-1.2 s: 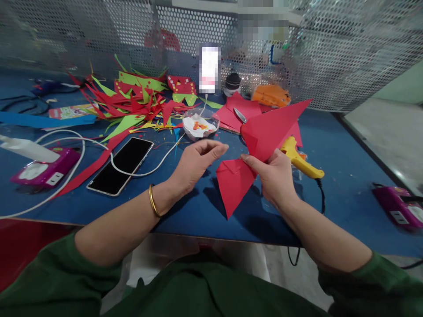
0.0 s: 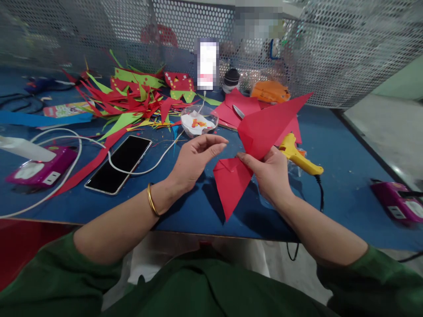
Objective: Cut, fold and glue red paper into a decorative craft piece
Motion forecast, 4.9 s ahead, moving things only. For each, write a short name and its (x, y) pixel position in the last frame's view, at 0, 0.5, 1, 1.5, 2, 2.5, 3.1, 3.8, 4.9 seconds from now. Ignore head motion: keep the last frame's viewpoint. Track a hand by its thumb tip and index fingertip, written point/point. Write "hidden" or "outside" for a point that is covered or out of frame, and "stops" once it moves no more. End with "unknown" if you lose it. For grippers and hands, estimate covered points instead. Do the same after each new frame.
folded red paper piece: (248, 157) (247, 157) (247, 157) (248, 156) (245, 160) (248, 157) (246, 160) (242, 164) (221, 156)
left hand: (228, 145)/(226, 144) (217, 138)/(216, 151) (209, 123)/(204, 156) (217, 137)/(216, 139) (240, 175)/(235, 178) (242, 181)/(232, 174) (243, 173)/(231, 177) (232, 145)/(229, 156) (223, 151)/(220, 144)
right hand: (237, 152)/(244, 147) (237, 153)/(243, 148) (236, 154)/(243, 148) (237, 153)/(244, 148) (234, 156)/(240, 151) (239, 153)/(245, 149) (236, 155)/(243, 150) (231, 161)/(233, 153) (231, 164)/(235, 172)

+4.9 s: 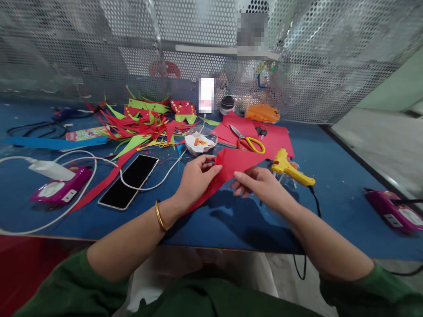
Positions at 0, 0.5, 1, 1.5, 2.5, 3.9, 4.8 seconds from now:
folded red paper piece: (221, 172) (223, 179) (223, 188) (225, 191) (221, 184) stops
yellow hot glue gun: (286, 166) (285, 168) (273, 156) (259, 167) (255, 188) stops
left hand: (223, 167)/(220, 161) (225, 172)/(231, 169) (229, 178)/(234, 181) (229, 181)/(231, 181) (222, 169)/(225, 172) stops
right hand: (230, 178)/(235, 185) (294, 184)/(290, 175) (252, 167)/(258, 164) (239, 177)/(244, 177) (241, 193)/(252, 191) (240, 193)/(256, 193) (239, 193)/(257, 194)

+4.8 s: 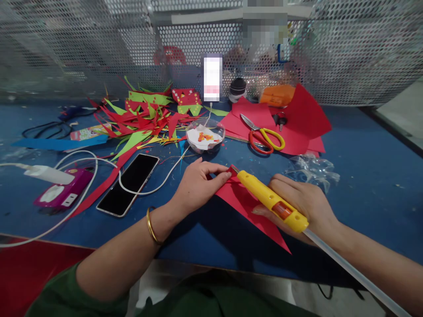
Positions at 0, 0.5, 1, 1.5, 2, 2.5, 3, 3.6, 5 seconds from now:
yellow hot glue gun: (274, 203) (274, 202) (273, 201) (274, 202) (275, 202) (275, 201) (274, 202) (275, 202) (325, 158)
right hand: (252, 206)/(275, 206) (253, 206)/(275, 206) (252, 206)/(275, 206) (252, 205)/(275, 206) (252, 205)/(275, 206) (252, 204)/(276, 206) (253, 203)/(275, 206) (253, 202)/(277, 207) (303, 171)/(323, 171)

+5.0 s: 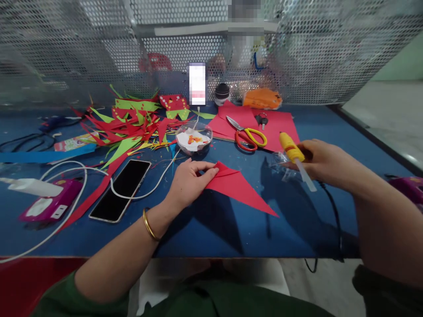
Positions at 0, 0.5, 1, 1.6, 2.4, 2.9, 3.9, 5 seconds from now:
folded red paper piece: (219, 181) (223, 184) (224, 187) (221, 194) (220, 192) (220, 193) (219, 193) (217, 203)
yellow hot glue gun: (292, 150) (298, 157) stops
left hand: (217, 169)/(220, 170) (219, 172)/(223, 172) (219, 174)/(226, 173) (226, 181)/(221, 187) (224, 176)/(220, 184) (224, 176)/(220, 184) (224, 175)/(220, 183) (227, 178)/(223, 186)
right hand: (282, 164)/(298, 162) (297, 163)/(299, 151) (232, 170)/(234, 175) (238, 172)/(232, 176) (232, 177)/(232, 172) (230, 180)/(231, 173) (250, 155)/(252, 156) (226, 192)/(227, 182)

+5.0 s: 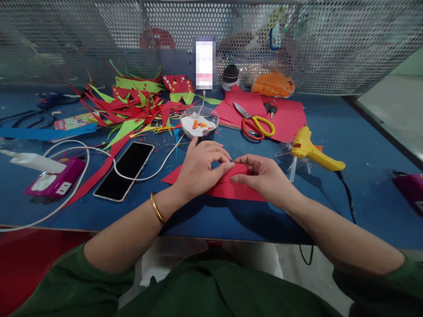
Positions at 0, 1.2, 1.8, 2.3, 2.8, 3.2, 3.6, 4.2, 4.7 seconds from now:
folded red paper piece: (220, 188) (224, 183) (223, 183) (224, 183) (223, 181) (223, 178) (223, 178) (218, 173) (218, 173)
yellow hot glue gun: (306, 146) (306, 146) (306, 146) (306, 146) (306, 146) (306, 146) (306, 146) (308, 149) (315, 147)
left hand: (232, 164)/(227, 171) (231, 171)/(224, 177) (230, 170)/(224, 177) (228, 170)/(225, 177) (227, 169)/(224, 175) (220, 160)/(224, 158) (216, 187)/(220, 176) (201, 180)/(209, 178) (201, 181)/(206, 180)
right hand: (230, 177)/(231, 168) (231, 174)/(235, 163) (232, 172)/(236, 163) (233, 171)/(236, 162) (236, 169)/(238, 161) (252, 150)/(259, 130) (282, 171)/(277, 160) (310, 163)/(310, 155) (298, 168)/(310, 143)

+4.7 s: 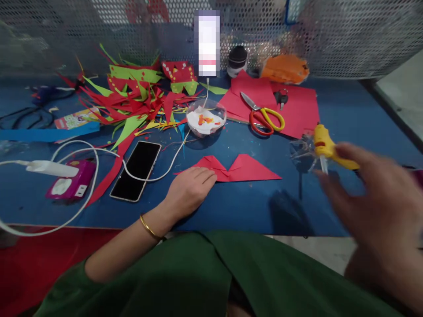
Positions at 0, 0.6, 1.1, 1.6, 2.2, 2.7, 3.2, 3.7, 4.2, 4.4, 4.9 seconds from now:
folded red paper piece: (228, 174) (229, 176) (227, 177) (228, 177) (233, 189) (232, 187) stops
left hand: (212, 181)/(217, 179) (223, 204)/(220, 169) (224, 203)/(217, 167) (211, 183)/(213, 178) (221, 194)/(225, 194) (225, 191)/(224, 191) (226, 186)/(223, 190) (225, 184)/(221, 191) (228, 192)/(233, 189) (232, 200)/(234, 189) (239, 209)/(235, 190)
right hand: (310, 169)/(325, 145) (231, 199)/(228, 174) (230, 196)/(233, 163) (250, 180)/(249, 167) (247, 192)/(240, 190) (236, 188)/(237, 190) (237, 187)/(240, 190) (237, 186)/(242, 190) (238, 185)/(242, 190) (239, 185)/(242, 190) (251, 184)/(256, 190)

